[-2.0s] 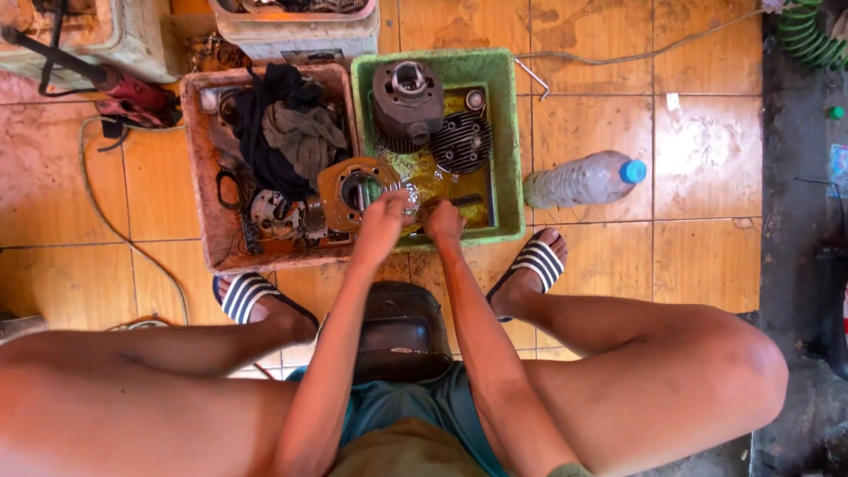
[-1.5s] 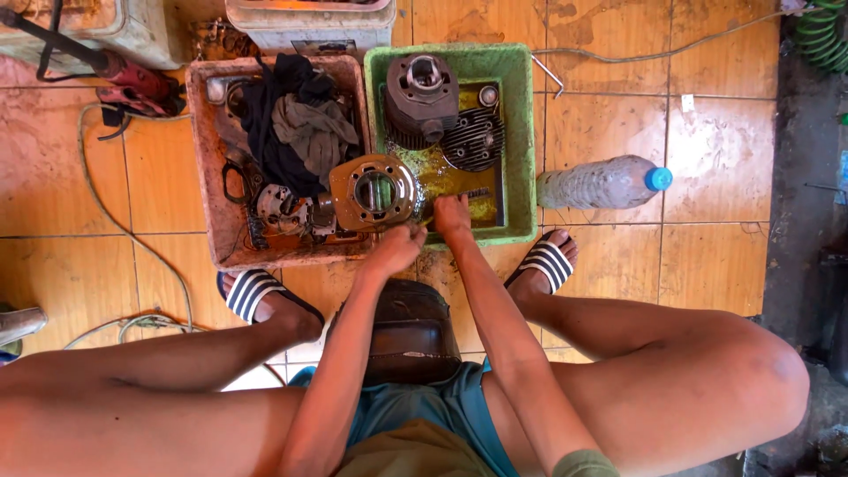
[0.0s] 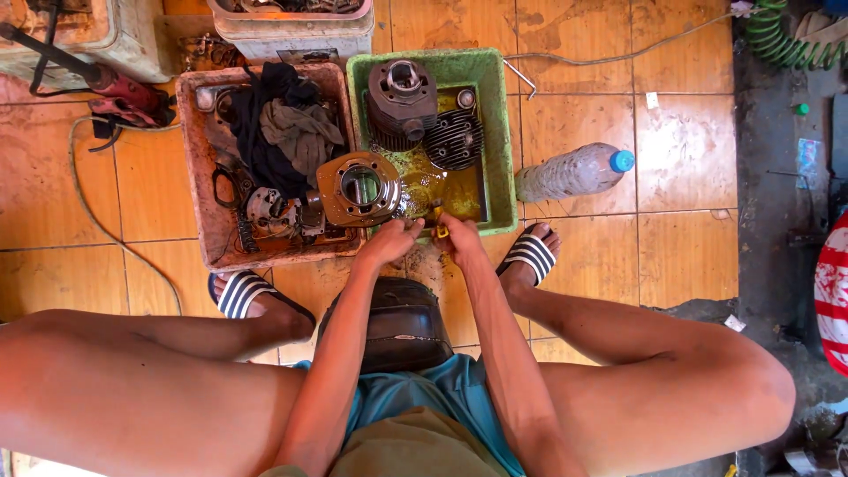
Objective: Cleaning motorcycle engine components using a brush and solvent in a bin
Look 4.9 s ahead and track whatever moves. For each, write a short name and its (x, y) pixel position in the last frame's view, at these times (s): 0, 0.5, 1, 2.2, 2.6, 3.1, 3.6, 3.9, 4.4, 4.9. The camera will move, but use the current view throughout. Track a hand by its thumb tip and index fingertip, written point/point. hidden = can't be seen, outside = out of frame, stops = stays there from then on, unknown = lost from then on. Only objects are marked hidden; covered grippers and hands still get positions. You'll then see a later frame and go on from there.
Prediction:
yellow-handled wire brush: (439, 220) (436, 194) (409, 178) (402, 196) (404, 200) (396, 180) (397, 187) (393, 185) (398, 198) (393, 208)
left hand: (418, 223)/(411, 234) (401, 194)/(398, 211) (348, 176)/(327, 168) (375, 196)/(359, 161) stops
right hand: (435, 219)/(437, 222) (435, 209)/(435, 196) (408, 181)/(409, 182) (398, 226)/(397, 206) (398, 228)/(395, 203) (395, 211)/(392, 182) (392, 216)/(391, 192) (393, 211)/(391, 187) (391, 225)/(391, 202) (387, 238)/(389, 219)

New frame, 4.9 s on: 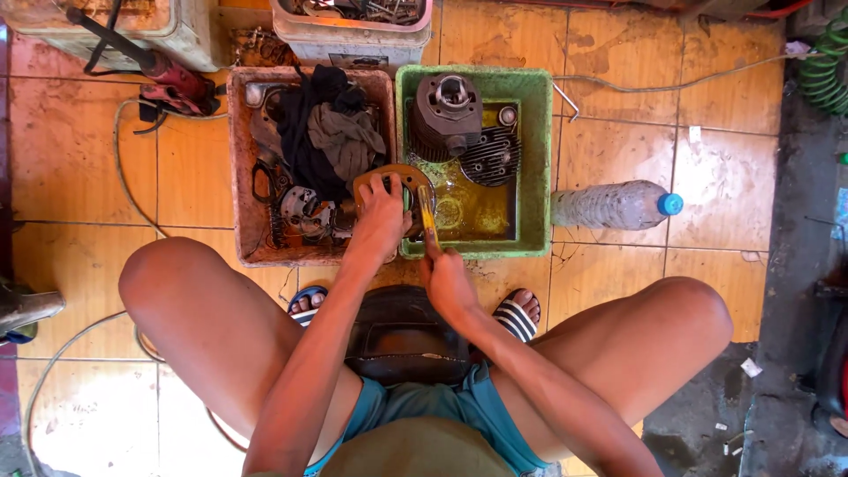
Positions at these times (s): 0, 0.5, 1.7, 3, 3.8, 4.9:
yellow-handled wire brush: (431, 233) (428, 209) (436, 220) (436, 231) (453, 235) (466, 233)
right hand: (422, 263)/(425, 243) (421, 237)/(424, 209) (425, 245)/(429, 219) (424, 255)/(429, 235) (432, 244)/(438, 241) (461, 235)/(472, 248)

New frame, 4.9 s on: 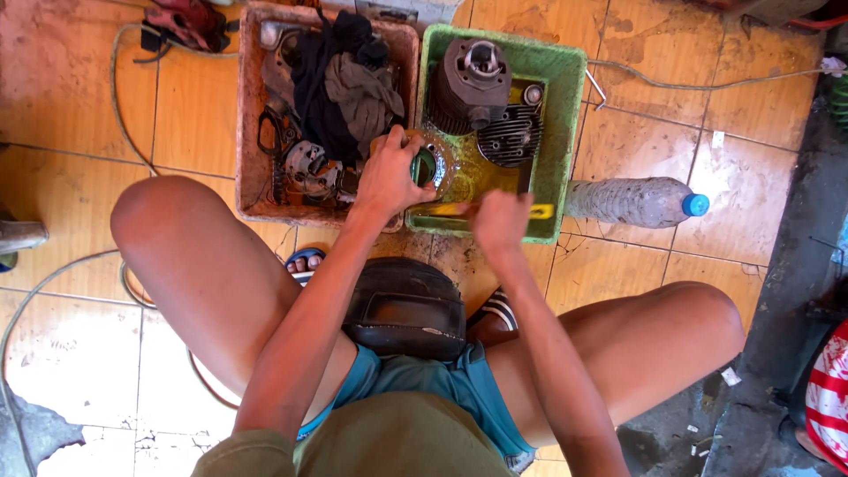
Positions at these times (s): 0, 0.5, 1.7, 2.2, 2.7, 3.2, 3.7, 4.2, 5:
yellow-handled wire brush: (482, 209) (482, 204) (449, 227) (483, 203) (479, 201) (465, 196) (497, 190) (479, 196) (458, 206)
right hand: (476, 211)/(487, 226) (463, 209)/(487, 219) (441, 227)/(450, 233) (466, 202)/(480, 209) (451, 209)/(473, 209) (443, 205)/(459, 208) (475, 194)/(493, 192) (450, 201)/(471, 213) (437, 210)/(449, 209)

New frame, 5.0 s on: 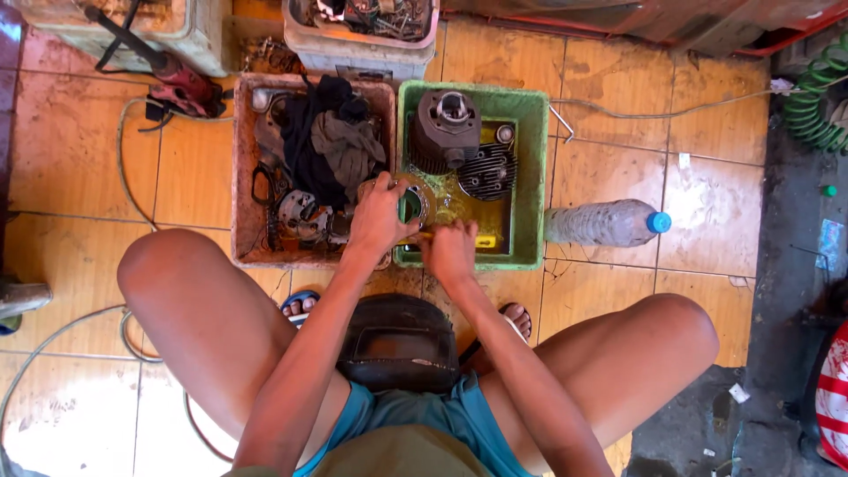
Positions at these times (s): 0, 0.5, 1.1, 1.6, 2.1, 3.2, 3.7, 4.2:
yellow-handled wire brush: (440, 240) (467, 227) (489, 239) (463, 244) (438, 240) (436, 241) (434, 229) (431, 214)
left hand: (415, 224)/(403, 192) (416, 225)/(405, 191) (413, 226)/(400, 190) (424, 211)/(403, 189) (420, 205)/(403, 194) (413, 203)/(406, 197) stops
right hand: (420, 245)/(432, 243) (445, 230)/(459, 233) (472, 233)/(487, 237) (461, 252)/(469, 253) (437, 254)/(435, 224) (427, 260)/(433, 236) (423, 248)/(432, 220) (423, 237)/(429, 209)

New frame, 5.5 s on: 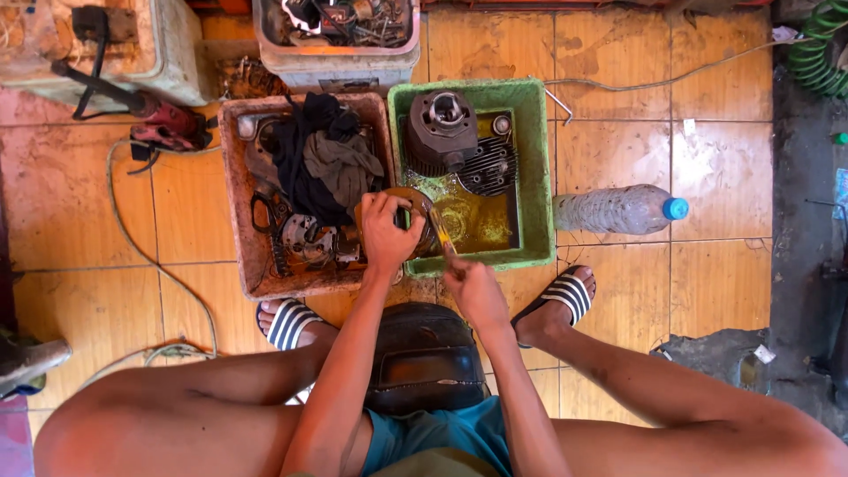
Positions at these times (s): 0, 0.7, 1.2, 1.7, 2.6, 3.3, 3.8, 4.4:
yellow-handled wire brush: (445, 242) (441, 257) (445, 254) (439, 249) (435, 213) (446, 251) (441, 253) (438, 252)
right hand: (443, 275)/(440, 263) (438, 292)/(436, 271) (436, 276)/(439, 273) (429, 274)/(435, 246) (424, 239)/(424, 225) (438, 280)/(441, 260) (429, 278)/(437, 251) (426, 277)/(432, 254)

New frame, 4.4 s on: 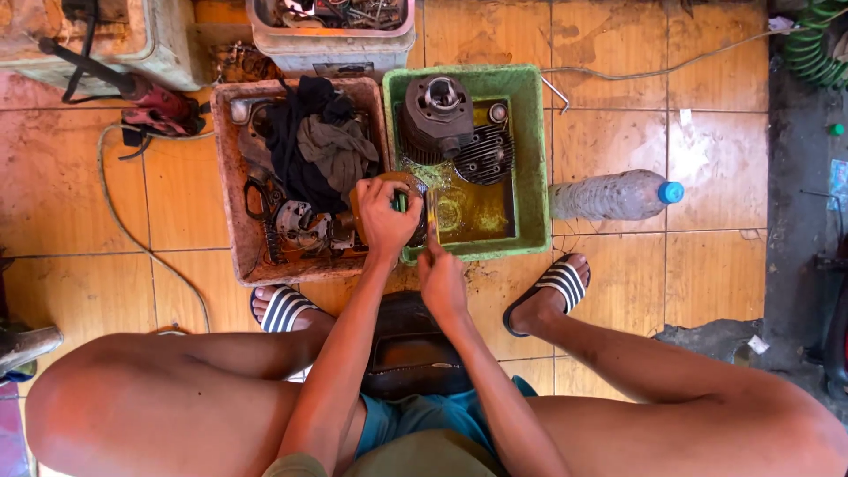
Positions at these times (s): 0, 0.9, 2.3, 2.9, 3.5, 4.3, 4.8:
yellow-handled wire brush: (432, 233) (431, 228) (425, 208) (422, 201) (425, 204) (431, 230) (432, 228)
right hand: (420, 259)/(426, 237) (418, 256)/(424, 230) (410, 238)/(414, 218) (414, 230)/(412, 208) (419, 230)/(417, 210) (429, 264)/(430, 237) (425, 262)/(429, 235)

